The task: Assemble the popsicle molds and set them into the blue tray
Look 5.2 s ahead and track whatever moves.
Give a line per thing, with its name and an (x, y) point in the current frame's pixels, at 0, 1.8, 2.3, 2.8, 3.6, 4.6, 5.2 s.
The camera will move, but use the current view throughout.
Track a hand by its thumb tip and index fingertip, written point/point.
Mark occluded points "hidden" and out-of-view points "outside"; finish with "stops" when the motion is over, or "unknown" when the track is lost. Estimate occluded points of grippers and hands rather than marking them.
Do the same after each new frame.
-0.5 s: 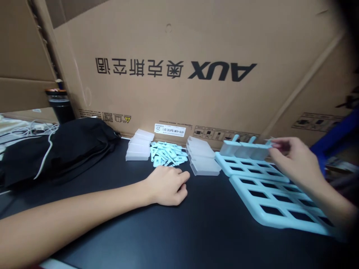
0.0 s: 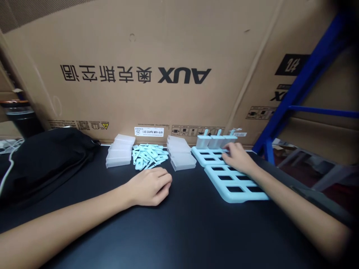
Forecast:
translucent popsicle mold cup: (225, 143) (226, 143) (239, 139) (208, 138) (155, 136) (119, 144) (124, 139)
light blue popsicle stick lid: (228, 137) (229, 136) (244, 133) hidden hidden hidden hidden
left hand: (168, 185)/(168, 187) (167, 187)/(165, 189) (167, 188)/(165, 189) (161, 177)/(159, 178) (160, 177)/(160, 176) (161, 178)/(161, 175) (101, 131)/(112, 135)
right hand: (224, 152)/(224, 150) (219, 143)/(228, 144) (229, 135)/(241, 135) unknown

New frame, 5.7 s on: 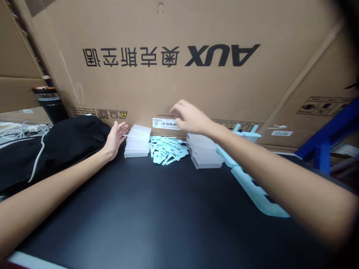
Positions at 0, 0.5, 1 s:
left hand: (116, 121)/(128, 123) (140, 155)/(134, 144) (143, 157)/(143, 157)
right hand: (178, 120)/(171, 115) (248, 143)/(251, 145) (236, 144)/(248, 146)

